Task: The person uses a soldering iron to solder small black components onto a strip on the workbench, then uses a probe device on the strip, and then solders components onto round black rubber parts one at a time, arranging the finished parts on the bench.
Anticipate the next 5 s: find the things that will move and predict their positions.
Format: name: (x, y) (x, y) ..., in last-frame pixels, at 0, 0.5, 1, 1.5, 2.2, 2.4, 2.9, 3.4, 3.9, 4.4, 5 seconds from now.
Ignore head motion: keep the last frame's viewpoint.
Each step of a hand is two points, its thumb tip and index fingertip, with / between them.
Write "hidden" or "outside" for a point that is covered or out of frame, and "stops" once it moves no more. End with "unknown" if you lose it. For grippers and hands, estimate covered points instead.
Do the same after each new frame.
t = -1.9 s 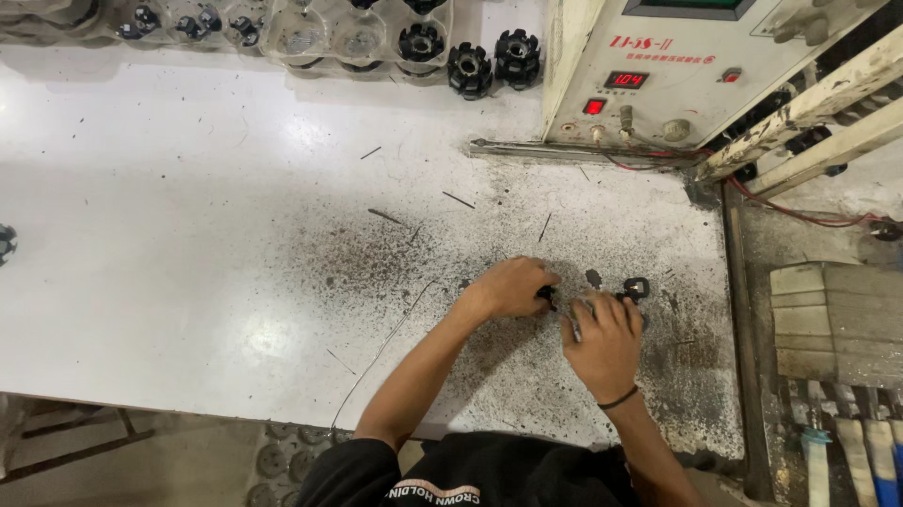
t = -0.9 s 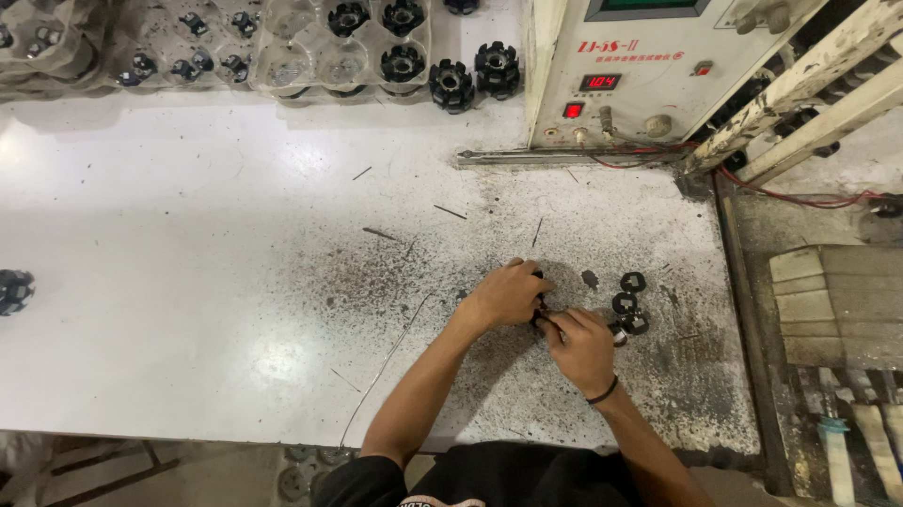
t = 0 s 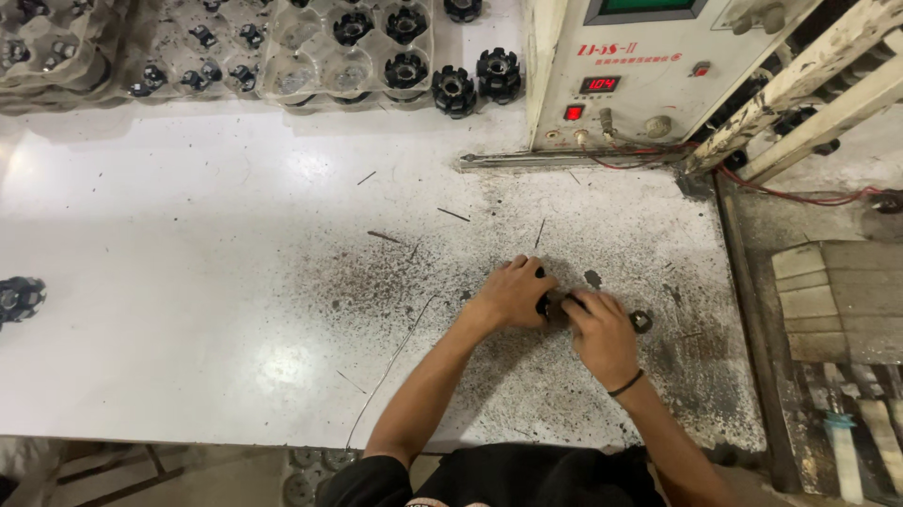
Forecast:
strip of black coils: (542, 290) (540, 290) (541, 294) (539, 300) (537, 299) (538, 305) (538, 303) (539, 310) (541, 313) (539, 309) (541, 318)
small black coil: (571, 300) (558, 339) (544, 329) (541, 328) hidden hidden hidden hidden hidden hidden hidden
small black coil: (612, 302) (612, 302) (612, 302) (612, 302) (620, 301) (602, 300) (563, 350) hidden hidden hidden hidden
small black coil: (619, 332) (619, 332) (619, 332) (619, 332) (619, 332) (619, 332) (619, 332) (616, 337) (593, 343) (547, 376) hidden
left hand: (548, 317)/(552, 286) (538, 318)/(557, 283) (539, 317)/(557, 284) (536, 320)/(552, 285) (540, 334)/(556, 275) (532, 345)/(554, 279) (533, 339)/(553, 280) (539, 353)/(561, 275) (533, 358)/(562, 278) (532, 355)/(533, 349) (533, 369)/(533, 362)
right hand: (579, 323)/(568, 304) (566, 346)/(562, 325) (550, 338)/(556, 334) (544, 336)/(551, 338) (588, 323)/(600, 307) (593, 327)/(597, 307) (553, 365)/(554, 361) (599, 341)/(611, 324) (593, 362)/(587, 334) (560, 393)/(546, 372) (605, 338)/(606, 313)

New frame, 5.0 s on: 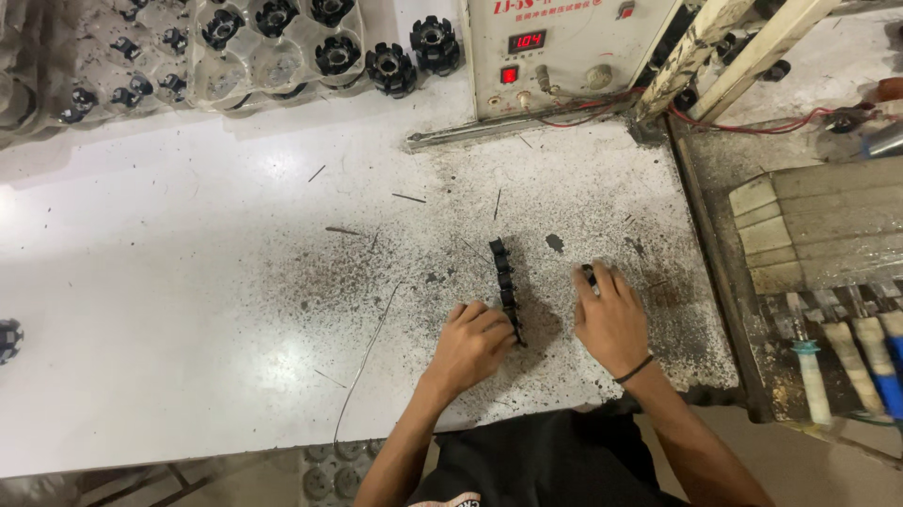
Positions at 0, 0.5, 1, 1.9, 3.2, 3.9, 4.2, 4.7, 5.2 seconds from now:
small black coil: (588, 275) (553, 339) (525, 353) hidden hidden hidden hidden hidden hidden
white soldering iron with teal collar: (810, 369) (810, 369) (810, 369) (810, 369) (803, 376) (796, 414) (812, 387) (798, 367) (798, 367)
cream-handled soldering iron: (844, 346) (844, 346) (844, 346) (844, 346) (844, 346) (844, 346) (844, 346) (846, 394) (613, 333)
thin solder wire: (364, 361) (364, 361) (364, 361) (364, 361) (550, 391) (603, 431) (583, 447) hidden hidden
left hand: (509, 340)/(507, 333) (510, 345)/(513, 336) (510, 345)/(512, 339) (492, 367)/(494, 354) (542, 385)/(551, 384) (595, 424)/(596, 438) (583, 436)/(580, 454) (616, 423)/(629, 422) (621, 367)/(627, 363)
right hand: (578, 299)/(576, 274) (553, 353)/(551, 342) (526, 372)/(530, 363) (542, 359)/(547, 354) (784, 379)/(808, 379) (773, 416)/(796, 416) (790, 390)/(810, 387) (815, 398)/(847, 407) (623, 368)/(632, 350)

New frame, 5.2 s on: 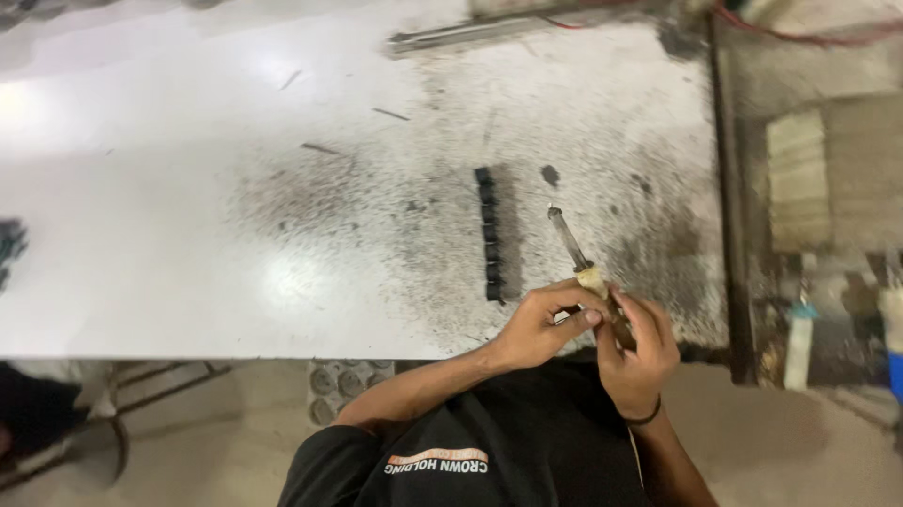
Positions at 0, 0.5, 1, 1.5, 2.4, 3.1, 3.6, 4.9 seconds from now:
cream-handled soldering iron: (594, 282) (566, 275) (603, 330) (590, 384) (579, 375) (602, 367) (578, 357) (581, 361)
left hand: (600, 317)/(608, 313) (568, 304)/(577, 301) (480, 296)/(485, 286) (480, 319)/(492, 303) (491, 321)/(498, 308) (451, 292)/(457, 280) (487, 302)/(493, 285) (485, 303)/(488, 285)
right hand: (605, 317)/(617, 299) (559, 341)/(580, 283) (613, 348)/(613, 318) (598, 393)/(603, 374) (585, 380)/(591, 363) (607, 374)/(614, 352) (578, 359)/(586, 341) (578, 360)/(586, 344)

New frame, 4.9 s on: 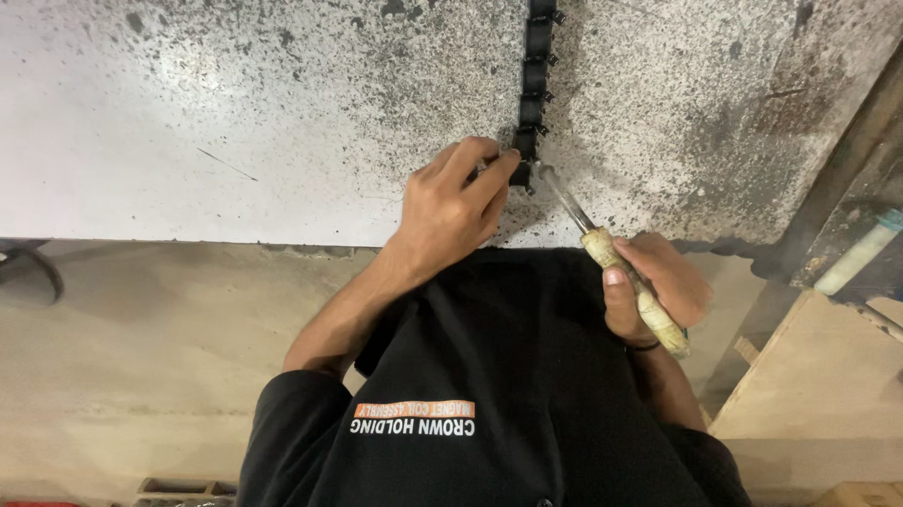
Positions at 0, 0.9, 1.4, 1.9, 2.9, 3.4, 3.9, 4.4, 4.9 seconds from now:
cream-handled soldering iron: (615, 262) (612, 281) (614, 281) (613, 281) outside outside stops
blue-handled soldering iron: hidden hidden hidden hidden outside outside outside (675, 196) (692, 243)
thin solder wire: (522, 161) hidden hidden hidden (518, 205) (518, 203) (575, 228) hidden hidden
left hand: (499, 178)/(511, 156) (505, 200)/(518, 185) (509, 189)/(516, 174) (512, 189)/(517, 173) (508, 210)/(523, 206) (512, 208)/(523, 206) (568, 231)/(580, 229) (658, 212)/(669, 205) (510, 143)/(539, 144)
right hand: (615, 265)/(623, 241) (611, 282)/(617, 258) (611, 279)/(618, 257) (613, 279)/(620, 257) outside outside (879, 317)/outside (609, 280)/(623, 280) (681, 245)/(693, 201)

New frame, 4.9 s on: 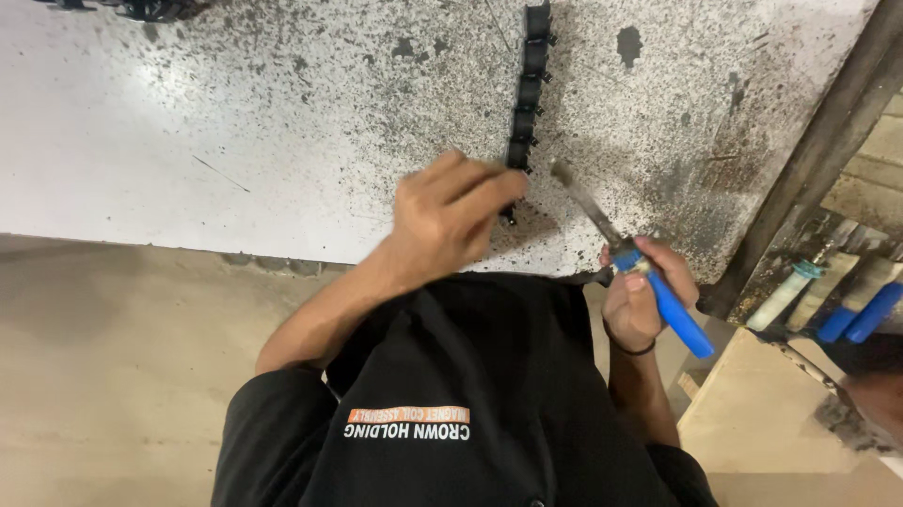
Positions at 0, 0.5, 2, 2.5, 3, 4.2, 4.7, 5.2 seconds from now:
blue-handled soldering iron: (649, 277) (626, 287) (609, 265) (649, 242) (627, 237) (662, 198) (673, 193) (678, 164)
thin solder wire: hidden hidden hidden (533, 106) (534, 107) (546, 73) (542, 81) (492, 12)
left hand: (497, 178)/(524, 181) (503, 181)/(513, 165) (518, 154)/(527, 138) (488, 112)/(520, 92) (497, 124)/(518, 102) (512, 72)/(532, 65) (515, 89)/(522, 82) (501, 13)/outside
right hand: (639, 279)/(650, 241) (613, 279)/(631, 251) (587, 247)/(606, 219) (628, 222)/(637, 190) (600, 213)/(619, 186) (637, 177)/(651, 148) (641, 167)/(655, 136) (659, 142)/(674, 111)

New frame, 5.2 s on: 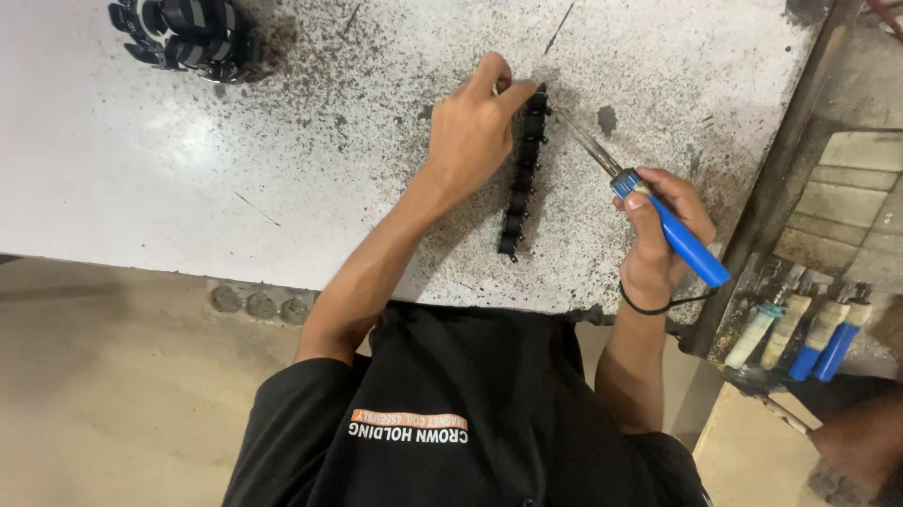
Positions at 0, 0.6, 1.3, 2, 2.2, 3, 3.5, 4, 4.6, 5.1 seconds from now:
blue-handled soldering iron: (653, 211) (649, 206) (667, 193) (621, 184) (623, 181) (628, 182) (631, 180) (641, 180) (622, 207) (620, 208)
thin solder wire: (498, 90) hidden hidden hidden hidden (523, 86) (524, 87) (522, 98) (520, 112) hidden
left hand: (505, 91)/(538, 76) (521, 117)/(535, 107) (506, 93)/(526, 81) (506, 98)/(516, 91) (512, 95)/(521, 90) (507, 98)/(515, 93) (514, 95)/(519, 90) (518, 83)/(520, 84) (509, 125)/(519, 116) (506, 120)/(513, 117)
right hand: (636, 194)/(646, 171) (621, 188)/(634, 169) (678, 182)/(654, 149) (596, 172)/(604, 147) (597, 169)/(604, 145) (604, 165)/(610, 146) (608, 167)/(614, 145) (620, 168)/(627, 149) (602, 194)/(607, 174) (598, 191)/(600, 173)

